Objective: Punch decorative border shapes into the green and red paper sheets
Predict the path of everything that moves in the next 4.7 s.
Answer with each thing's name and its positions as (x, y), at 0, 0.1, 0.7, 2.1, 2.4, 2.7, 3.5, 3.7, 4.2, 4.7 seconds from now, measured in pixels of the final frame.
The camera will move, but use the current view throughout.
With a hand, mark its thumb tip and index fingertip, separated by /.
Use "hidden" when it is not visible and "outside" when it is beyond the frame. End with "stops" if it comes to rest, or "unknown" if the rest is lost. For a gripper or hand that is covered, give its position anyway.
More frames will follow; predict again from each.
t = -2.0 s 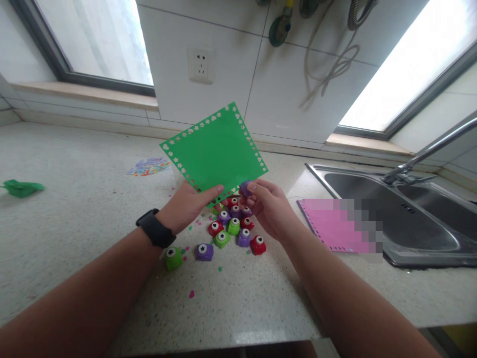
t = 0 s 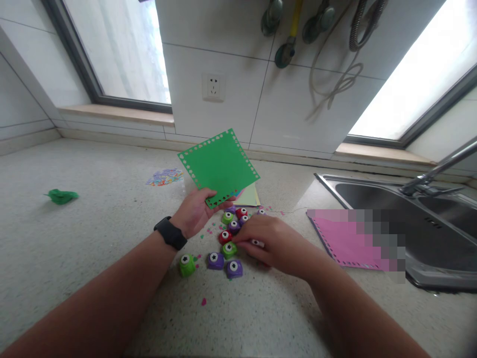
purple craft punch: (254, 221) (254, 221) (254, 221) (267, 194) (281, 184) (280, 188) stops
left hand: (218, 193)/(224, 186) (218, 193)/(224, 186) (217, 193)/(223, 184) (219, 191)/(222, 184) (228, 193)/(226, 179) (232, 194)/(229, 179) (234, 196)/(230, 179) (234, 196)/(229, 177) stops
right hand: (239, 247)/(233, 249) (246, 231)/(239, 232) (261, 209)/(254, 209) (266, 199)/(271, 194) (287, 186)/(290, 185) (279, 194)/(281, 184) stops

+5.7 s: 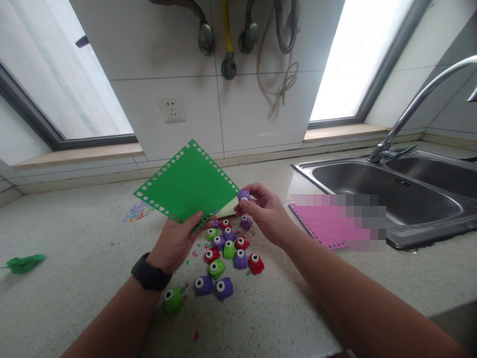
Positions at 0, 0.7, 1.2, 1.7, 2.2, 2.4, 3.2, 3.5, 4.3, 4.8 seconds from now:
green paper sheet: (187, 184) (195, 187) (198, 187) stops
purple craft punch: (244, 197) (237, 202) (229, 210) stops
left hand: (206, 211)/(200, 193) (210, 213)/(206, 195) (212, 214)/(211, 195) (214, 217)/(218, 208) (215, 217)/(216, 198) (216, 217)/(217, 200) (216, 217)/(220, 203) (216, 217)/(219, 200) (215, 216)/(222, 209) (215, 216)/(222, 209)
right hand: (240, 200)/(244, 194) (235, 203)/(234, 203) (228, 208)/(229, 212) (225, 210)/(227, 216) stops

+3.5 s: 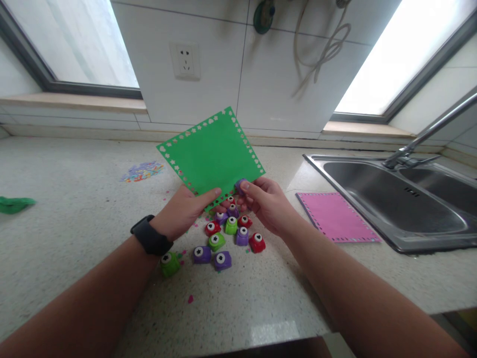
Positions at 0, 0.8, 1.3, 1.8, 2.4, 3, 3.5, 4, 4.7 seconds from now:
green paper sheet: (212, 156) (211, 156) (211, 156) (213, 152) (203, 150) (205, 154) stops
purple craft punch: (241, 186) (241, 187) (240, 187) (244, 186) (250, 191) (241, 204) (239, 205) (241, 205) hidden
left hand: (228, 189)/(231, 173) (227, 188)/(233, 183) (227, 188)/(233, 183) (228, 191)/(234, 185) (216, 183)/(218, 180) (208, 179)/(213, 179) (208, 179)/(213, 179) (206, 178)/(210, 176) (205, 178)/(210, 178)
right hand: (239, 183)/(238, 189) (239, 182)/(239, 190) (238, 183)/(240, 190) (241, 183)/(243, 187) (244, 190)/(247, 193) (236, 201)/(239, 206) (236, 203)/(235, 207) (242, 196)/(242, 200) (219, 212)/(206, 210)

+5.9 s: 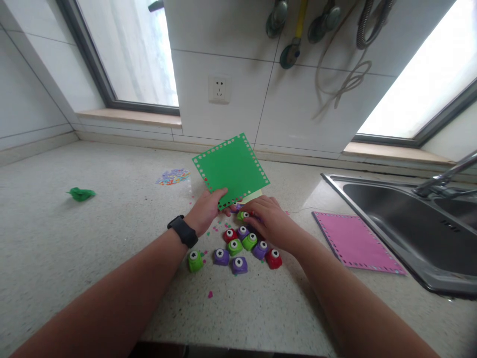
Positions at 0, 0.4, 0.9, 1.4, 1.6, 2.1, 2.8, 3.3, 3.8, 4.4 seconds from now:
green craft punch: (243, 216) (252, 209) (281, 188) (279, 187) (278, 188) (283, 186) stops
right hand: (244, 219)/(240, 215) (251, 210)/(255, 205) (275, 194)/(284, 185) (272, 195)/(277, 182) (270, 197)/(274, 182) (275, 192)/(282, 186) stops

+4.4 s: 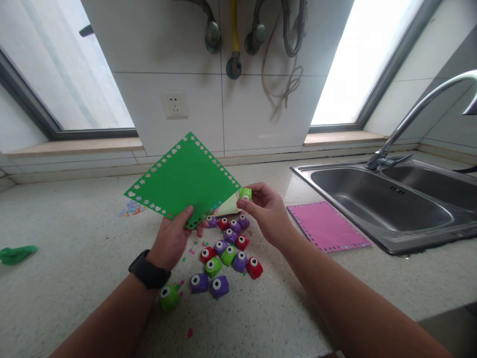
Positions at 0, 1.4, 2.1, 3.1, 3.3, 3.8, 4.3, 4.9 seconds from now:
green paper sheet: (184, 181) (183, 185) (168, 188) (173, 190) (185, 188) (194, 188) (199, 191) (199, 190)
green craft punch: (245, 194) (247, 195) (254, 195) (251, 195) (247, 195) (238, 200) (236, 205) (235, 206)
left hand: (194, 206)/(199, 207) (195, 207)/(202, 208) (194, 205)/(205, 208) (198, 208)/(210, 216) (201, 211)/(209, 223) (204, 211)/(209, 213) (210, 211)/(214, 219) (211, 213)/(212, 226)
right hand: (236, 202)/(245, 193) (236, 205)/(246, 193) (242, 209)/(256, 190) (238, 209)/(245, 190) (238, 201)/(240, 192) (236, 198)/(235, 206) (232, 202)/(235, 211) (231, 203)/(235, 214)

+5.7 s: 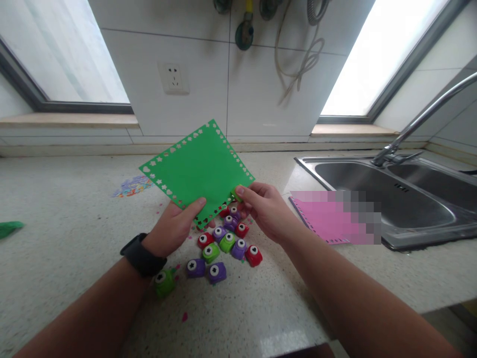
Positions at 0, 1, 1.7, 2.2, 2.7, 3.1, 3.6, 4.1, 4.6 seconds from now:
green craft punch: (238, 192) (237, 193) (238, 194) (238, 194) (238, 194) (238, 194) (240, 194) (243, 191) (222, 208)
left hand: (210, 197)/(213, 204) (212, 197)/(215, 205) (212, 197)/(216, 203) (212, 198)/(215, 202) (214, 197)/(218, 204) (213, 198)/(216, 202) (211, 196)/(216, 193) (202, 193)/(211, 197) (201, 192)/(209, 188)
right hand: (235, 188)/(240, 199) (235, 187)/(240, 199) (235, 188)/(240, 199) (234, 188)/(242, 200) (234, 188)/(243, 200) (234, 188)/(243, 199) (237, 186)/(246, 199) (241, 188)/(242, 200) (220, 211)/(221, 206)

